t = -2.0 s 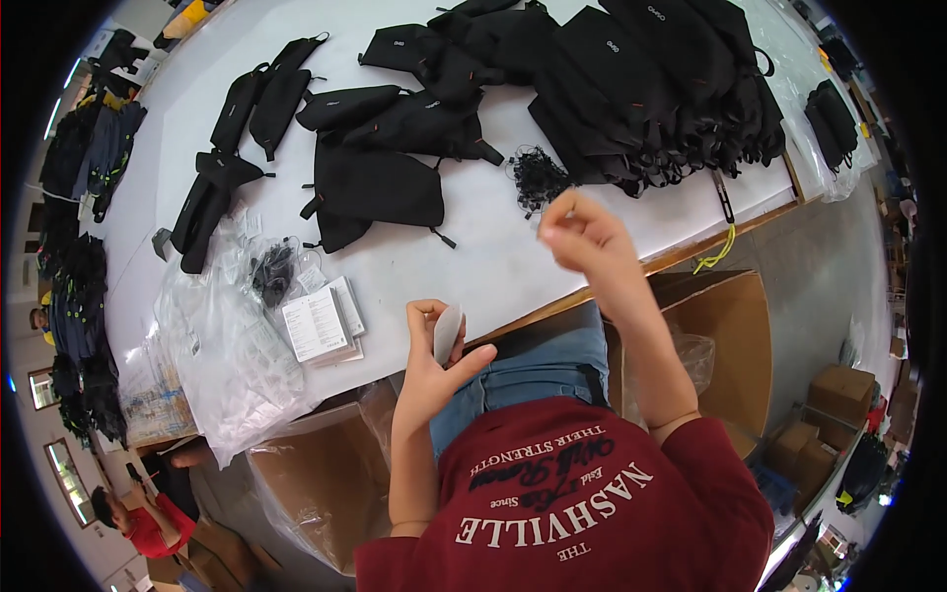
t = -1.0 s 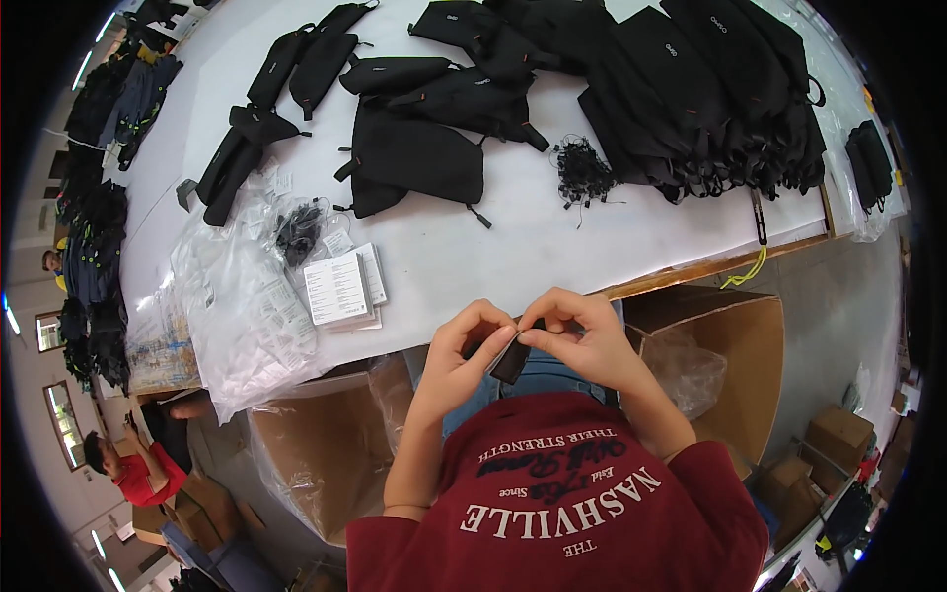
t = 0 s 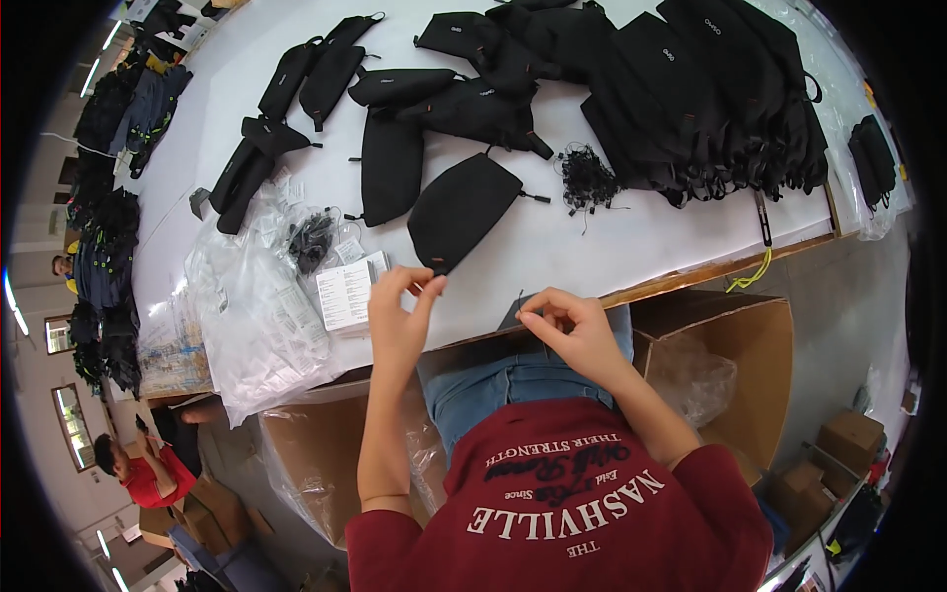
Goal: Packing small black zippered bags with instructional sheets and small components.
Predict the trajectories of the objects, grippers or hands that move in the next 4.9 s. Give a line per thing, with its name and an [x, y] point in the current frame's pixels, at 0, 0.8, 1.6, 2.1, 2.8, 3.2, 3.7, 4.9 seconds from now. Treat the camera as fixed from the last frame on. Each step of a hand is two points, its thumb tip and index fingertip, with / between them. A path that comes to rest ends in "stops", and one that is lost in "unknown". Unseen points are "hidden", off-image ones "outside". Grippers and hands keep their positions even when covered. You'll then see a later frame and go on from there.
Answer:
black zippered pouch: [463, 212] [480, 241] [479, 255] [478, 251] [479, 253] [479, 255] [493, 282] [515, 316]
black and white hang tag: [516, 312] [526, 330] [530, 305] [525, 314] [529, 302] [528, 305] [563, 378] hidden
thin black tag string: [521, 299] [499, 315] [494, 328] [505, 315] [506, 324] [507, 338] hidden hidden
left hand: [441, 285]/[430, 282] [478, 319]/[476, 318] [488, 333]/[484, 324] [501, 327]/[498, 324] [501, 333]/[497, 334] [503, 345]/[496, 345] [536, 409]/[541, 403] [494, 358]/[504, 338]
right hand: [525, 320]/[524, 321] [521, 327]/[518, 313] [496, 348]/[505, 336] [522, 310]/[524, 319] [516, 320]/[517, 324] [517, 333]/[519, 333] [526, 290]/[523, 307] [530, 287]/[542, 280]

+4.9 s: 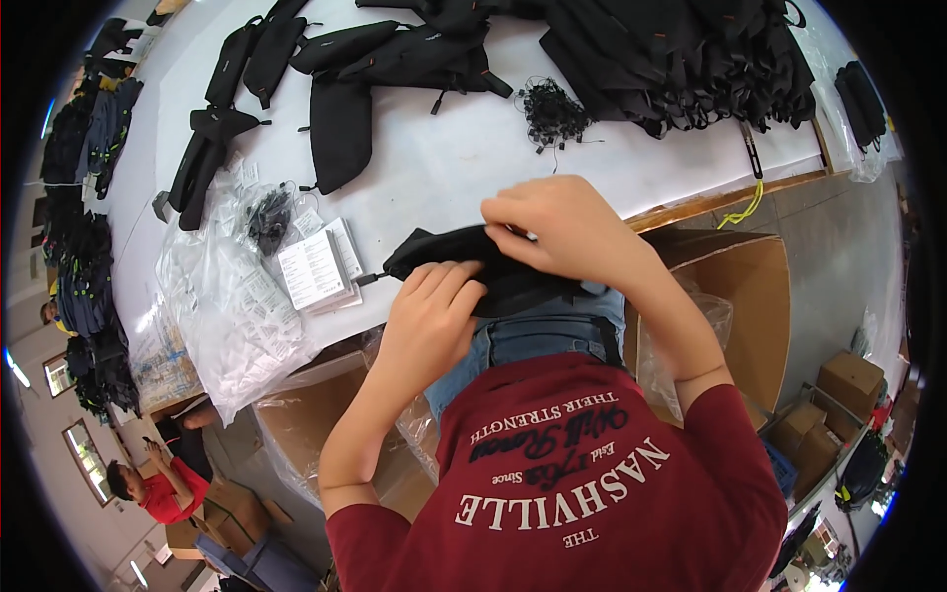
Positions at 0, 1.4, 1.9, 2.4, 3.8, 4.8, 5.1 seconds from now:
black zippered pouch: [481, 266] [470, 242] [509, 280] [501, 285] [469, 232] [472, 258] [490, 260]
black and white hang tag: hidden [675, 185] [580, 167] hidden [484, 239] hidden hidden
left hand: [471, 316]/[479, 293] [466, 270]/[453, 261] [506, 318]/[491, 309] [498, 315]/[490, 299] [434, 233]/[413, 204] [482, 285]/[475, 248] [500, 287]/[493, 258]
right hand: [500, 233]/[512, 224] [669, 188]/[662, 186] [600, 165]/[602, 203] [520, 282]/[546, 272] [521, 266]/[533, 251] [513, 215]/[493, 204] [534, 176]/[543, 166]

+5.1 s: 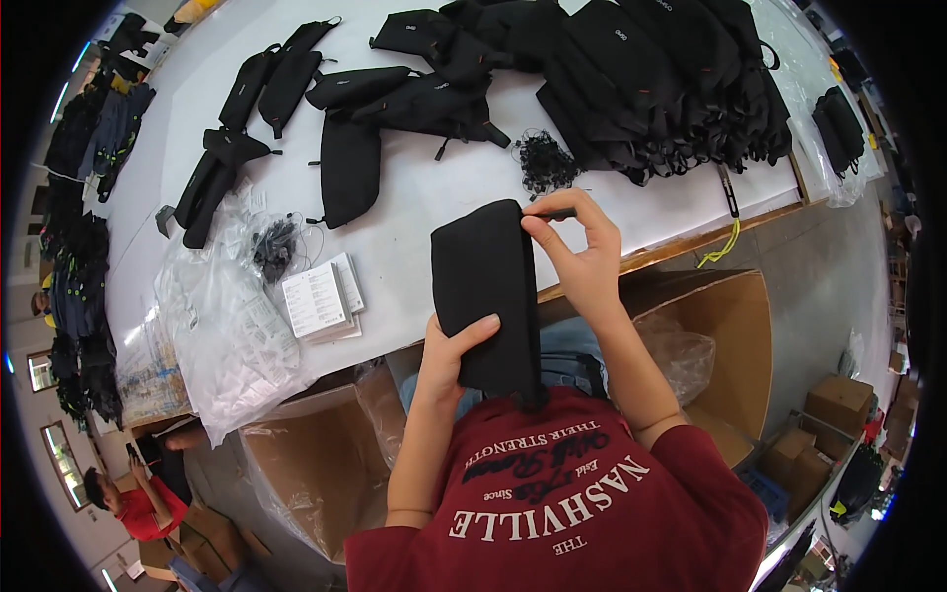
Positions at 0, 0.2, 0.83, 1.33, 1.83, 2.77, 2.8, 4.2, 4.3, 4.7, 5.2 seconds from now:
black zippered pouch: [487, 296] [487, 302] [498, 334] [471, 319] [437, 296] [443, 298] [440, 299] [564, 281] [651, 184] [821, 64] [854, 120]
left hand: [495, 322]/[489, 296] [485, 313]/[480, 292] [503, 321]/[504, 300] [467, 300]/[478, 285] [422, 264]/[442, 261] [431, 272]/[453, 273] [423, 268]/[447, 275] [382, 316]/[382, 274] [331, 297]/[324, 275] [311, 291]/[279, 291] [298, 300]/[268, 300]
right hand: [529, 221]/[537, 211] [532, 228]/[539, 223] [535, 245]/[542, 243] [505, 302]/[512, 295] [491, 375]/[495, 368] [478, 374]/[485, 367] [475, 387]/[482, 379] [627, 289]/[617, 256] [714, 236]/[714, 197] [822, 107]/[835, 103] [774, 119]/[777, 103]

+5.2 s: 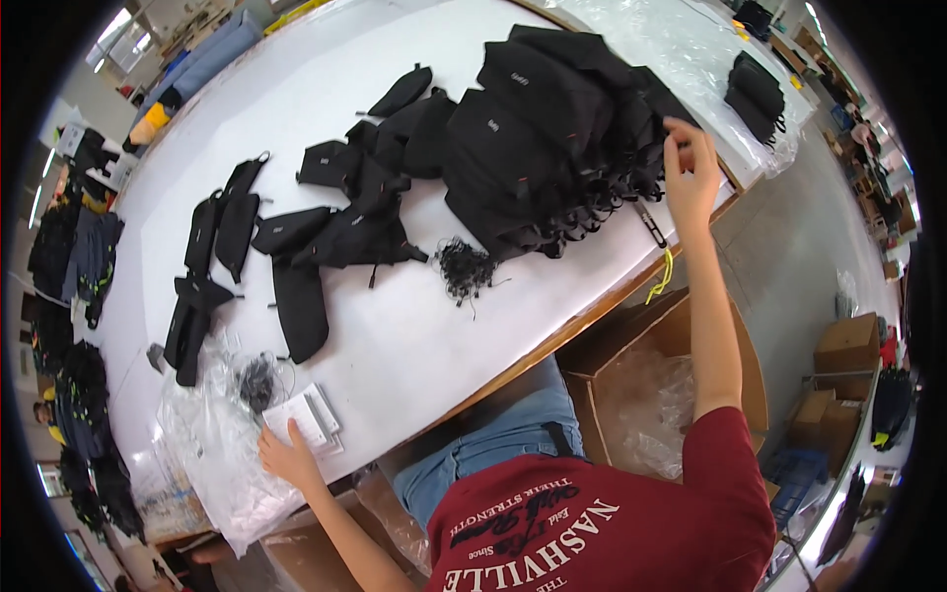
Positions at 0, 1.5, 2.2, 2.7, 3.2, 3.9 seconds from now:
black and white hang tag: [296, 423] [379, 439] [412, 433] [425, 475] [427, 458] [443, 442]
thin black tag string: hidden hidden [447, 393] [460, 447] [455, 440] [464, 413]
left hand: [288, 424]/[262, 426] [419, 430]/[413, 418] [445, 423]/[438, 411] [435, 462]/[451, 444] [448, 441]/[446, 442] [317, 268]/[311, 268]
right hand: [670, 143]/[667, 125] [432, 380]/[427, 352] [453, 407]/[444, 378] [467, 443]/[465, 436] [456, 451]/[463, 449] [473, 432]/[477, 431]

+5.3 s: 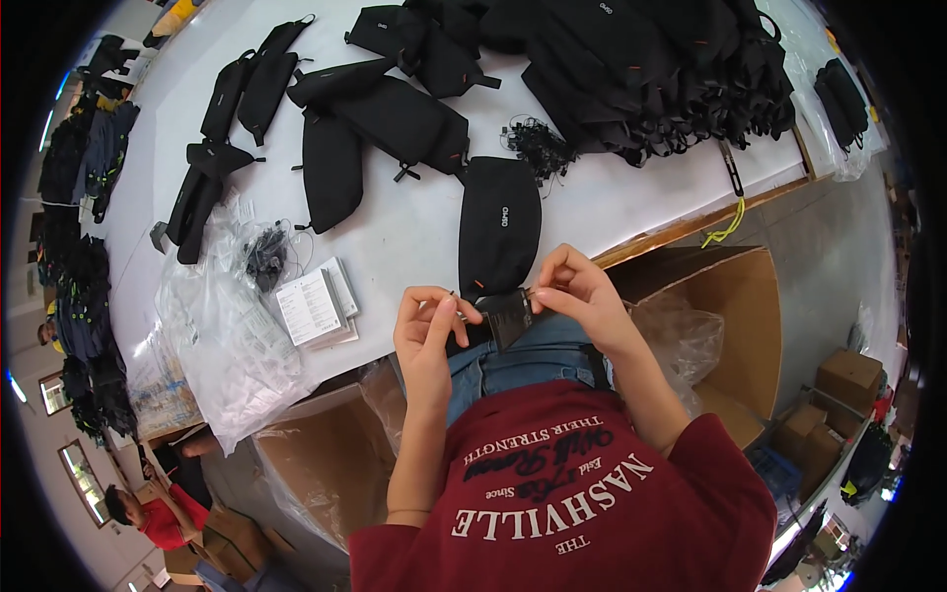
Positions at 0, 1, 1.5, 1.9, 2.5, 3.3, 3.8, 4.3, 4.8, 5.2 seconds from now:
black zippered pouch: [499, 225] [500, 229] [499, 229] [507, 232] [532, 222] [507, 279] [477, 298] [458, 257] [453, 261] [461, 268]
black and white hang tag: [506, 318] [513, 335] [518, 336] [536, 330] [557, 323] hidden hidden [550, 303] [632, 271] [590, 191]
thin black tag string: [488, 299] [504, 312] [506, 326] [517, 350] hidden hidden hidden [542, 260] [575, 246] [568, 228]
left hand: [447, 297]/[450, 299] [496, 318]/[494, 316] [501, 327]/[494, 318] [520, 354]/[513, 343] [528, 298]/[535, 276] [498, 313]/[508, 292] [486, 333]/[487, 321] [476, 295]/[467, 273] [482, 302]/[484, 271] [482, 305]/[487, 277]
right hand: [538, 292]/[542, 282] [511, 309]/[508, 305] [511, 326]/[516, 324] [525, 347]/[528, 341] [555, 258]/[550, 232] [547, 283]/[532, 270] [516, 277]/[501, 267] [544, 313]/[564, 251] [633, 270]/[627, 255] [593, 182]/[573, 191]

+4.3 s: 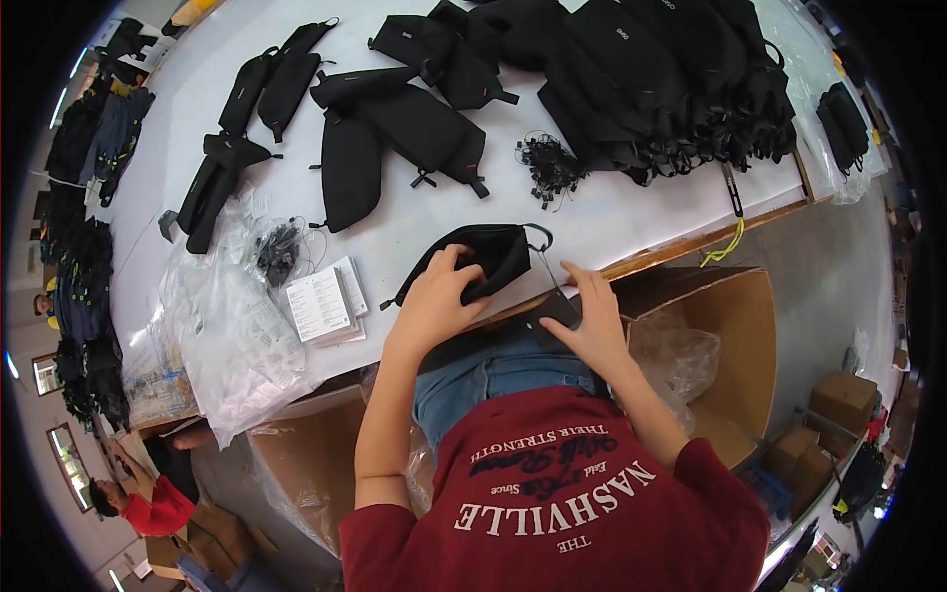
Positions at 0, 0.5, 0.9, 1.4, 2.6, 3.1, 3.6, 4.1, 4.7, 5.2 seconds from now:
black zippered pouch: [471, 262] [467, 265] [471, 271] [473, 268] [480, 276] [475, 282] [468, 286] stops
black and white hang tag: [555, 312] [634, 284] [597, 206] [571, 184] hidden hidden hidden hidden hidden hidden
thin black tag string: [549, 271] [581, 258] [575, 241] [575, 225] hidden hidden hidden hidden hidden hidden
bunch of small white sachets: hidden hidden hidden hidden hidden hidden [165, 309] [378, 216] [405, 237] [405, 237]
left hand: [484, 301]/[476, 280] [488, 308]/[492, 279] [489, 312]/[495, 285] [479, 316]/[484, 293] [242, 293]/[243, 288] [245, 277]/[239, 280] [158, 311]/[168, 319] [364, 213]/[356, 226] [372, 219]/[372, 207] [373, 224]/[357, 206]
right hand: [548, 321]/[570, 262] [636, 282]/[630, 268] [600, 198]/[582, 205] [586, 175]/[587, 186] [517, 285]/[524, 268] [509, 288]/[518, 273] [504, 291]/[512, 277] [503, 297]/[511, 283] stops

